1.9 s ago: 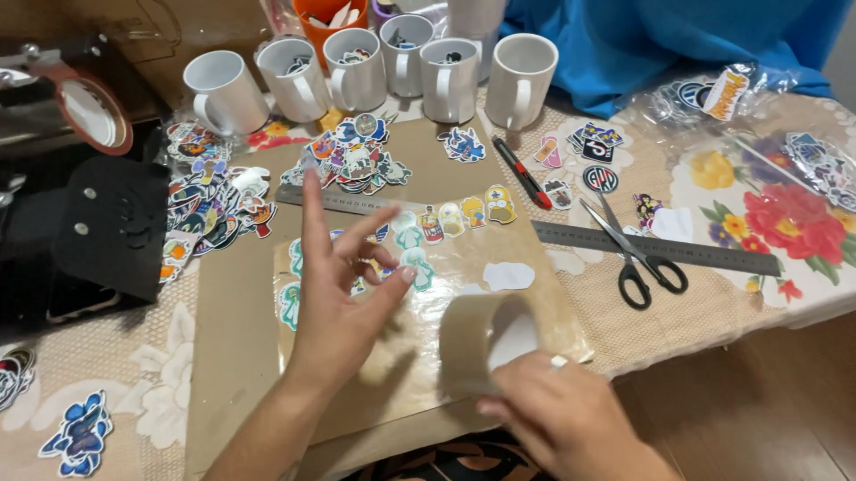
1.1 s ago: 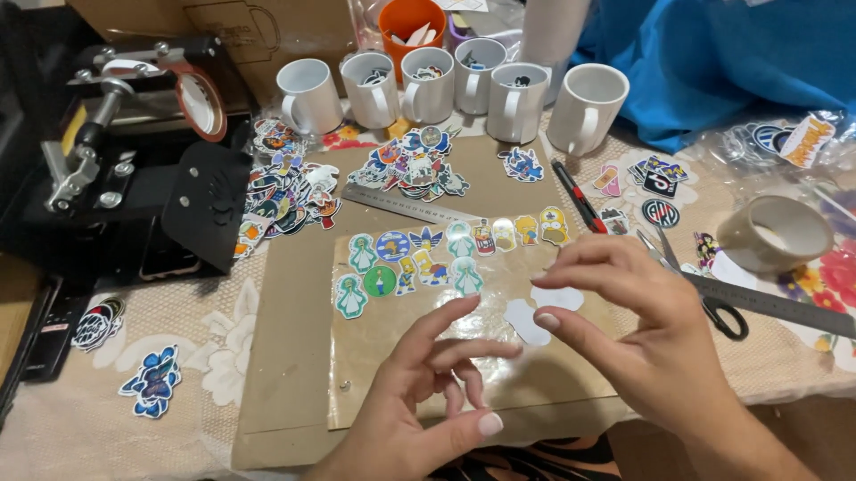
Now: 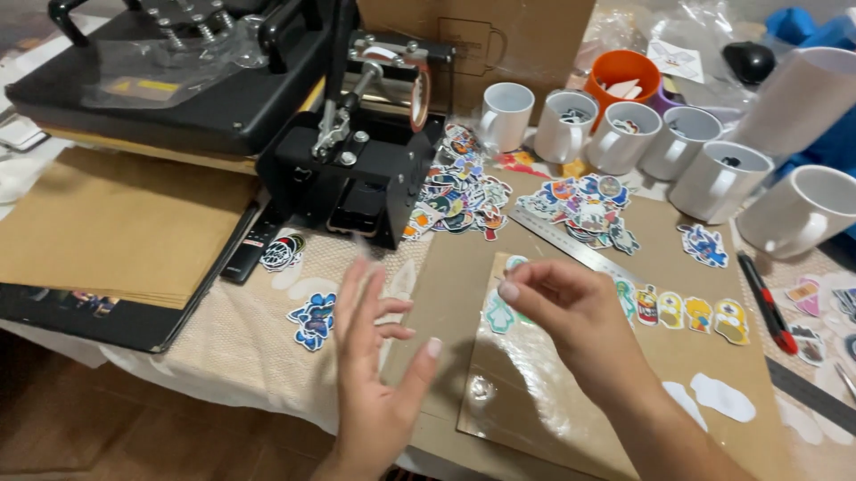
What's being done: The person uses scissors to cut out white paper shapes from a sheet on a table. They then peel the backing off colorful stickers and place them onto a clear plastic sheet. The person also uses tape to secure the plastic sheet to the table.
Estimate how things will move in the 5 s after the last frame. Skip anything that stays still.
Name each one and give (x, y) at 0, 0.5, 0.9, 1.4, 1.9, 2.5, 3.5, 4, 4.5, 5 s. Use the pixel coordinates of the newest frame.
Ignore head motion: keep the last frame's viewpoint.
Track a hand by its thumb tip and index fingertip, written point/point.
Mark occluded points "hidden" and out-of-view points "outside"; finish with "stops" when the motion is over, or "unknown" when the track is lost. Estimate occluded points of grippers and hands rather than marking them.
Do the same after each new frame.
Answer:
small piece of clear tape: (515, 267) (394, 160) (395, 167) (406, 172) stops
rolled strip of clear tape: hidden hidden hidden hidden (704, 379) (789, 435) (739, 458) (796, 455) outside outside
left hand: (431, 348)/(385, 274) (430, 244)/(389, 157) (432, 236)/(391, 165) (360, 267)/(394, 188) outside/(615, 321) (734, 476)/(750, 423) (671, 457)/outside (766, 472)/(771, 447) (728, 462)/(732, 359) outside/(732, 467)
right hand: (500, 287)/(507, 292) (405, 165)/(417, 176) (398, 166)/(417, 177) (481, 189)/(479, 185) (710, 398)/(716, 359) (813, 441)/(801, 456) (773, 457)/(781, 473) (818, 477)/(825, 476) outside outside

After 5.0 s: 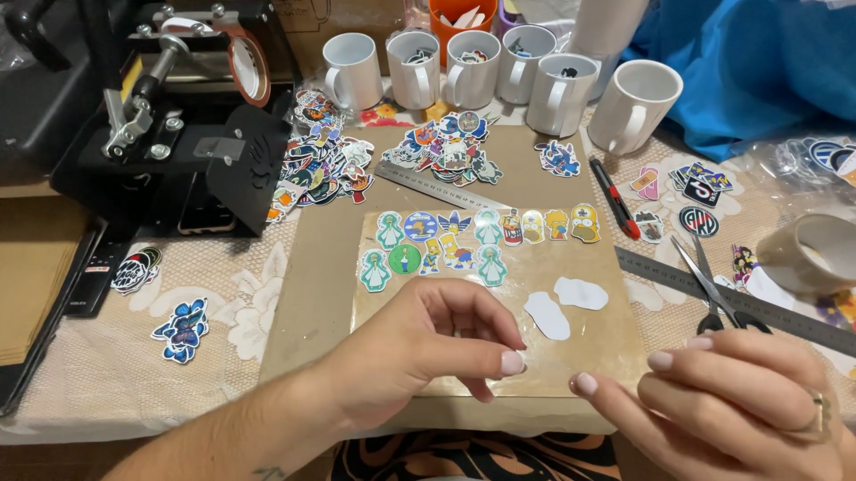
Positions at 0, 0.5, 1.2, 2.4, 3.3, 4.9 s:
black-handled scissors: (713, 294) (713, 294) (713, 294) (722, 304) (580, 396) (614, 431)
rolled strip of clear tape: (548, 370) (549, 357) (562, 336) (509, 354) (558, 358) (548, 356)
left hand: (524, 364)/(516, 353) (512, 347)/(521, 330) (543, 335)/(534, 331) (498, 360)/(502, 349) (544, 356)/(550, 347) (547, 360)/(533, 298)
right hand: (613, 369)/(584, 384) (601, 371)/(604, 370) (597, 334)/(575, 293) (722, 342)/(741, 311) (544, 449)/(555, 424) outside

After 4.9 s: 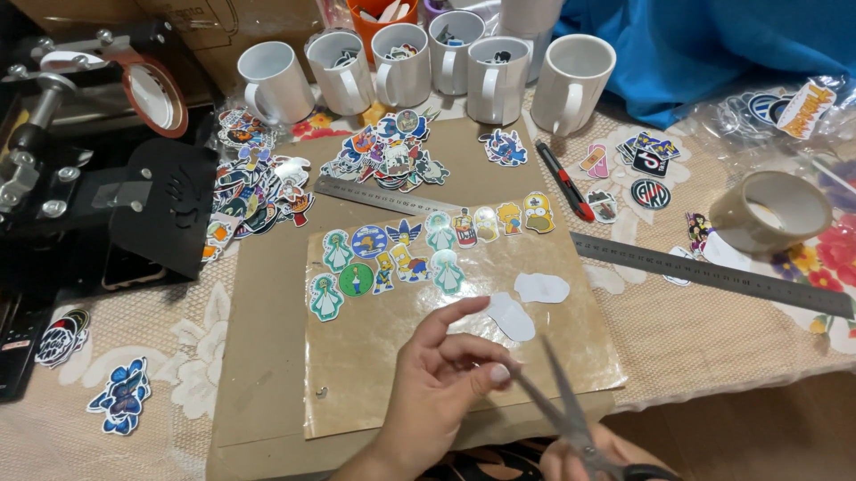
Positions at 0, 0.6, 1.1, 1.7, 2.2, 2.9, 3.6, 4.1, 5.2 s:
black-handled scissors: (580, 436) (669, 281) (653, 267) (625, 257) (625, 257) (625, 257) (625, 257) (644, 269) (541, 422)
yellow Homer sticker with white back: (510, 317) (516, 324) (508, 297) (480, 364) (484, 283) (475, 266) stops
left hand: (507, 369)/(487, 304) (480, 330)/(518, 301) (486, 337)/(487, 250) (447, 399)/(435, 311) (426, 373)/(391, 299) (420, 367)/(391, 303) (431, 363)/(456, 349) (461, 363)/(437, 293) (495, 377)/(492, 365)
right hand: outside (671, 327)/(670, 283) (660, 309)/(659, 275) (495, 367)/(480, 360) (490, 277)/(495, 242) (487, 267)/(494, 250) (600, 281)/(597, 269) (657, 310)/(655, 264) (520, 479)/(527, 428)

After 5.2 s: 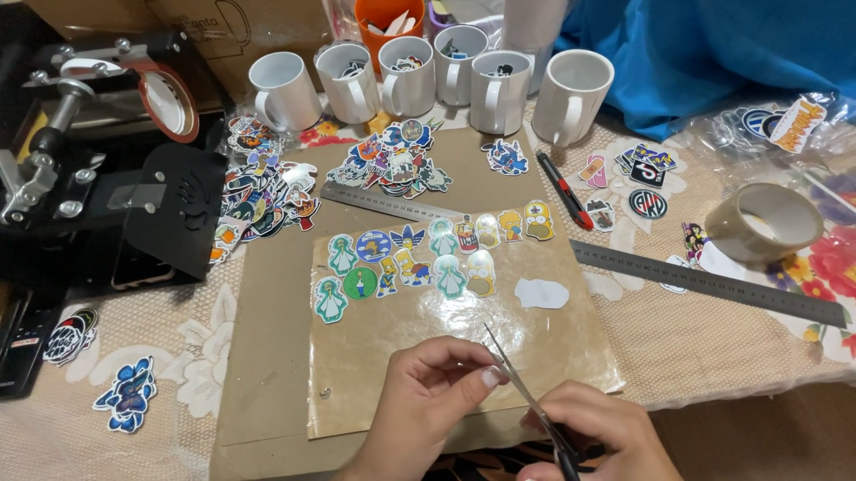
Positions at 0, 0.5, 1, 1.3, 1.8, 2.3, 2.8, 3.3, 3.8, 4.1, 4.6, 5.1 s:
black-handled scissors: (544, 421) (546, 415) (566, 421) (578, 424) (576, 410) (673, 291) (673, 269) stops
yellow Homer sticker with white back: (542, 294) (542, 294) (542, 294) (542, 294) (542, 294) (542, 294) (545, 301) (545, 302) (549, 339) (515, 362) (512, 270) (510, 269)
rolled strip of clear tape: (508, 373) (484, 357) (435, 365) (413, 367) (425, 364) (500, 423) (532, 373) (530, 365) hidden hidden hidden hidden
left hand: (499, 378)/(496, 365) (483, 362)/(475, 356) (437, 368)/(484, 343) (412, 368)/(497, 334) (418, 363)/(497, 333) (497, 431)/(519, 311) (526, 375)/(551, 290) (529, 367)/(548, 290) (446, 347)/(513, 295) (477, 401)/(472, 326) (369, 348)/(385, 304) (374, 347)/(390, 308)

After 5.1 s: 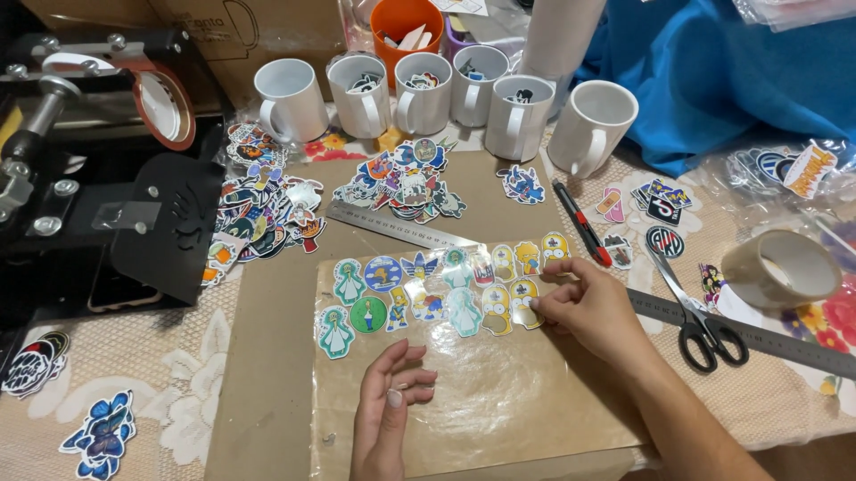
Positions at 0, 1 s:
yellow Homer sticker with white back: (527, 302) (513, 314)
left hand: (393, 392)/(404, 343) (440, 425)/(432, 415)
right hand: (534, 303)/(542, 276) (467, 428)/(461, 415)

